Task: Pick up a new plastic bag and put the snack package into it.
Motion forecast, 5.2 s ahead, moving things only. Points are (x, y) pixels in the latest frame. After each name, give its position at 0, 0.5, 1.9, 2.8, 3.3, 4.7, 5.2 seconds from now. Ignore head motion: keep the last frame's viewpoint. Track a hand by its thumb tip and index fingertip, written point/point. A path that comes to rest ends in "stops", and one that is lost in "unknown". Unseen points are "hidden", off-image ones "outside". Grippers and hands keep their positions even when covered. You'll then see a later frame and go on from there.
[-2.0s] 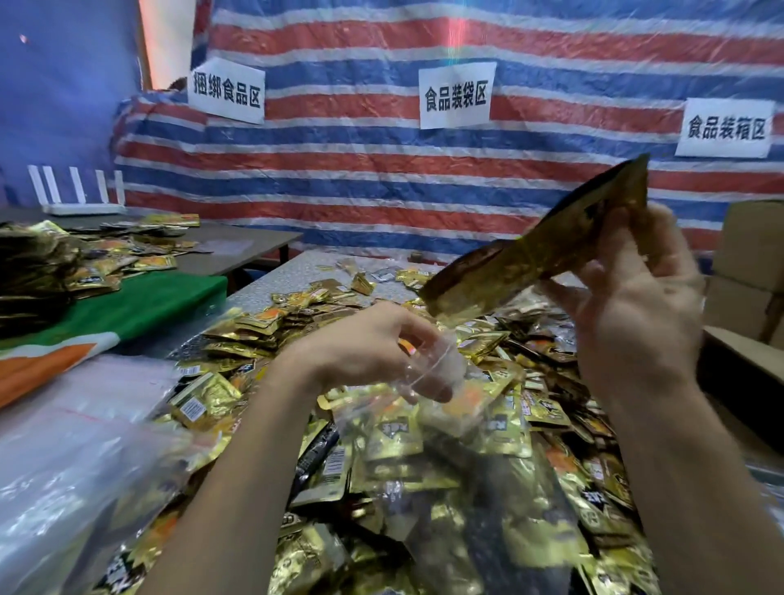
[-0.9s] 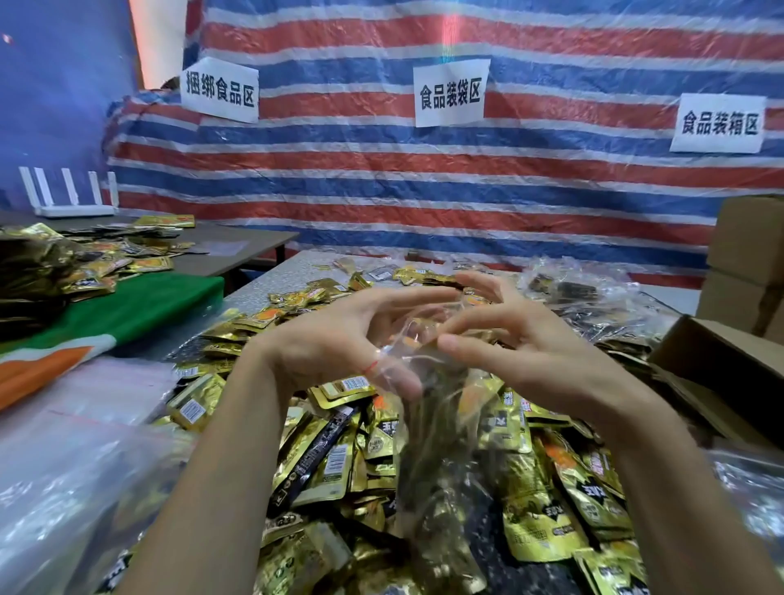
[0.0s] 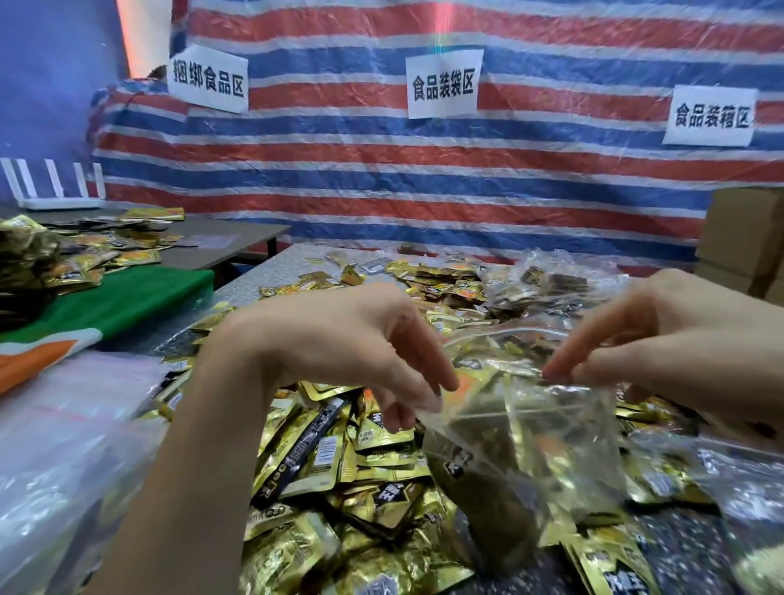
clear zip plastic bag: (521, 442) (473, 456) (429, 486) (438, 486) (446, 481) (510, 453) (510, 449)
gold snack packet: (484, 485) (467, 489) (410, 517) (419, 517) (413, 519) (474, 482) (472, 485)
gold snack packet: hidden hidden (465, 337) (455, 366) (474, 520) (533, 496) (529, 496)
left hand: (424, 394)/(452, 384) (404, 348)/(416, 358) (386, 388)/(407, 378) (398, 364)/(418, 356) (404, 364)/(427, 359) (416, 364)/(419, 352) (418, 341)/(423, 352)
right hand: (556, 366)/(531, 365) (512, 373)/(470, 382) (463, 339)/(449, 322) (475, 336)/(473, 329) (475, 389)/(477, 373) (569, 351)/(554, 336) (576, 347)/(558, 338)

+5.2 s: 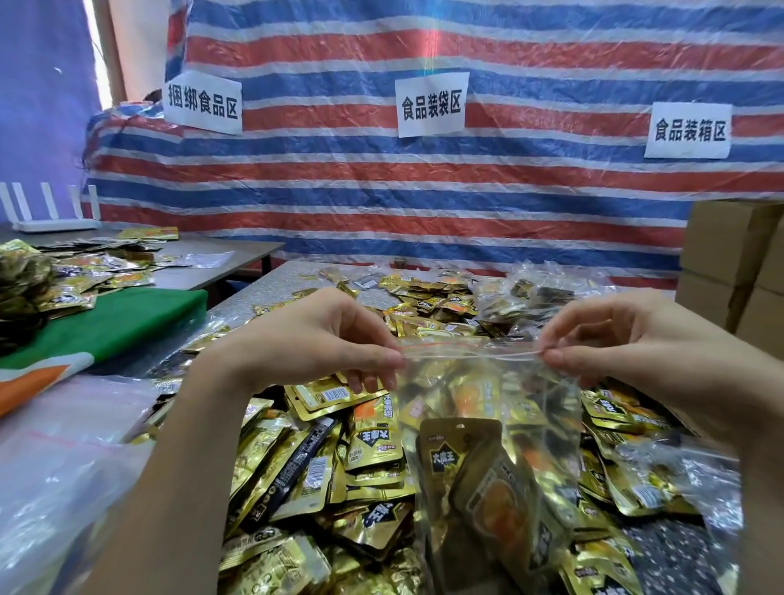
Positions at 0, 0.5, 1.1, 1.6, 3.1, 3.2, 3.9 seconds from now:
clear zip plastic bag: (490, 466) (486, 447) (487, 441) (468, 452) stops
gold snack packet: (453, 503) (449, 479) (445, 473) (435, 479) (435, 484) (435, 486) (433, 477)
gold snack packet: (508, 513) (500, 493) (495, 491) (486, 492) (483, 502) (483, 505) (476, 493)
left hand: (401, 361)/(407, 372) (402, 348)/(399, 360) (404, 350)/(400, 354) (430, 354)/(429, 355) (439, 347)/(429, 372) (436, 346)/(421, 370) (442, 353)/(439, 364)
right hand: (549, 365)/(534, 357) (570, 363)/(557, 345) (575, 368)/(565, 352) (417, 344)/(411, 335) (475, 367)/(474, 367) (467, 365)/(467, 362) (433, 373)/(438, 368)

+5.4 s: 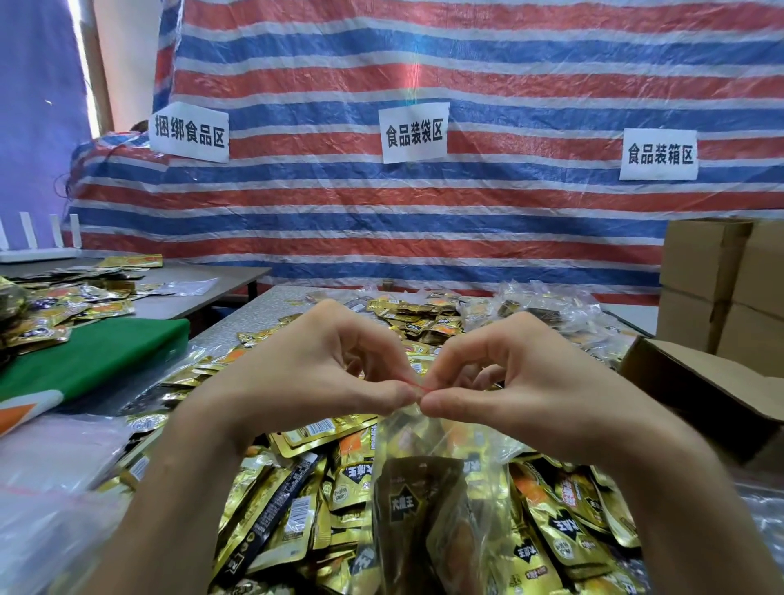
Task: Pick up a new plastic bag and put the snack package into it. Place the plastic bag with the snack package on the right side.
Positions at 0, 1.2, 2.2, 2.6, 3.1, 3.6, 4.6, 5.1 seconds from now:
clear zip plastic bag: (441, 491) (450, 503) (482, 501) (483, 507) (492, 514) (517, 559) outside outside
gold snack packet: (410, 525) (421, 534) (440, 535) (441, 542) (443, 553) outside outside outside
gold snack packet: (459, 540) (462, 558) (524, 570) (529, 584) outside outside outside outside
left hand: (418, 395)/(422, 403) (428, 388)/(423, 395) (398, 381)/(393, 379) (388, 383)/(387, 385) (395, 396)/(376, 386) (424, 393)/(424, 391) (595, 494)/(596, 498) (445, 484)/(454, 477)
right hand: (411, 405)/(418, 406) (421, 399)/(428, 402) (555, 402)/(540, 408) (553, 395)/(602, 427) (545, 401)/(608, 408) (574, 475)/(564, 465) outside (592, 537)/(602, 505)

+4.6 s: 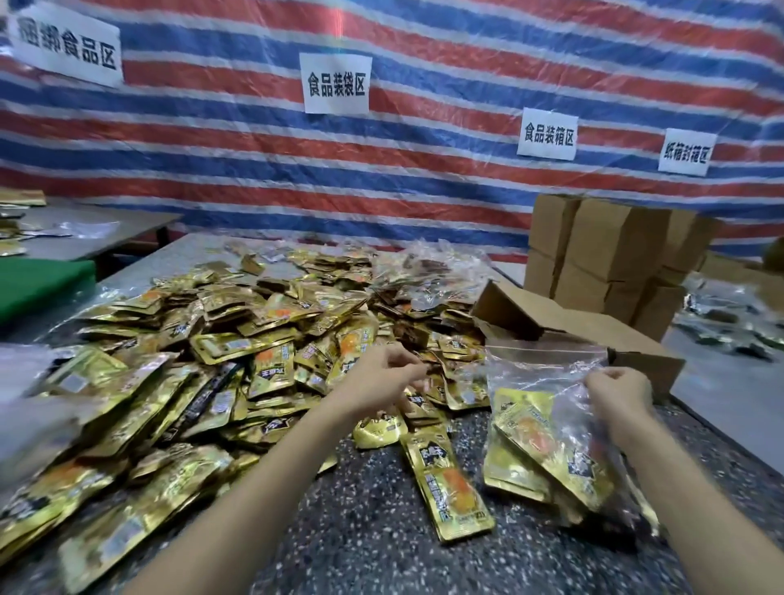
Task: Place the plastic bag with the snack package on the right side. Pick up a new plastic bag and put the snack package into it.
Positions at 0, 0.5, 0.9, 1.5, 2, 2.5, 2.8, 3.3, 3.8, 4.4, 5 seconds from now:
clear zip plastic bag: (549, 429) (491, 440) stops
gold snack packet: (517, 448) (461, 437) stops
gold snack packet: (554, 454) (495, 472) stops
clear zip plastic bag: hidden hidden hidden outside (204, 438) (302, 449) (328, 464) (323, 480) (300, 465) (294, 430) (359, 430)
gold snack packet: (352, 350) (352, 350) (352, 350) (352, 350) (352, 350) (352, 350) (352, 350) (352, 350) (352, 350) (362, 336) (335, 327)
left hand: (423, 367)/(423, 369) (323, 359)/(330, 355) (122, 376)/(110, 351) outside (232, 347)/(249, 317) (302, 361)/(314, 384) (256, 370)/(254, 382) (261, 419)/(245, 393) (243, 397)/(244, 414) (221, 359)/(229, 369) (255, 364)/(270, 372)
right hand: (589, 384)/(592, 380) (414, 387)/(418, 366) (322, 375)/(322, 355) (285, 383)/(285, 377) (220, 398)/(223, 417) (281, 380)/(291, 407) (329, 375)/(348, 398) (327, 401)/(323, 402) (366, 336)/(380, 364) (365, 341)/(370, 342) (365, 296)/(372, 294)

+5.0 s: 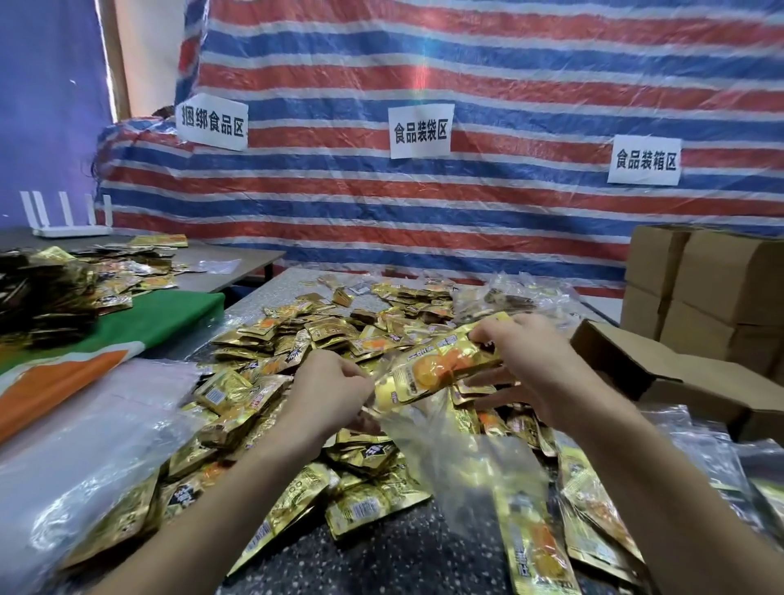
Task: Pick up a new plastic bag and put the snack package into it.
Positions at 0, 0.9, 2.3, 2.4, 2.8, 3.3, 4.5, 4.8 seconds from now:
clear zip plastic bag: (459, 466) (447, 447) (432, 463) (435, 464) (454, 464) (459, 467) (463, 448) (465, 448)
gold snack packet: (439, 364) (442, 430) (430, 451) (433, 453) (448, 467) (449, 492) (465, 497) (467, 496)
gold snack packet: (537, 540) (537, 540) (522, 497) (497, 422) (484, 297) (460, 441) (464, 472) (462, 466)
left hand: (364, 393)/(379, 402) (390, 355)/(400, 368) (395, 357)/(407, 368) (395, 358)/(407, 366) (404, 356)/(415, 362) (415, 345)/(422, 351) (393, 367)/(402, 366) (399, 367)/(398, 373)
right hand: (468, 337)/(471, 334) (437, 396)/(446, 375) (475, 442)/(504, 442) (473, 387)/(485, 385) (491, 294)/(492, 248) (454, 429)/(449, 339) (525, 387)/(517, 357) (492, 377)/(494, 332)

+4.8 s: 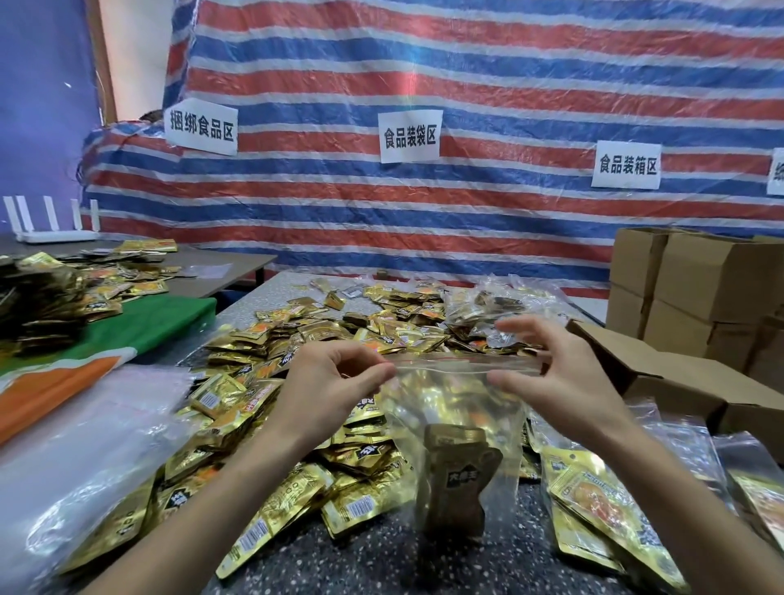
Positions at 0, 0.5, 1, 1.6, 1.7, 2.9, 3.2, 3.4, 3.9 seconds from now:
left hand: (393, 368)/(392, 374) (408, 370)/(408, 372) (406, 371)/(404, 375) (408, 374)/(407, 378) (405, 373)/(402, 378) (431, 384)/(435, 386) (435, 383)/(436, 383) (429, 379)/(431, 381) (429, 381)/(429, 380)
right hand: (482, 376)/(483, 333) (402, 370)/(404, 372) (404, 372)/(405, 373) (413, 377)/(422, 377) (422, 378)/(428, 381) (438, 384)/(441, 385) (447, 374)/(453, 379) (464, 378)/(468, 382) (494, 384)/(498, 388)

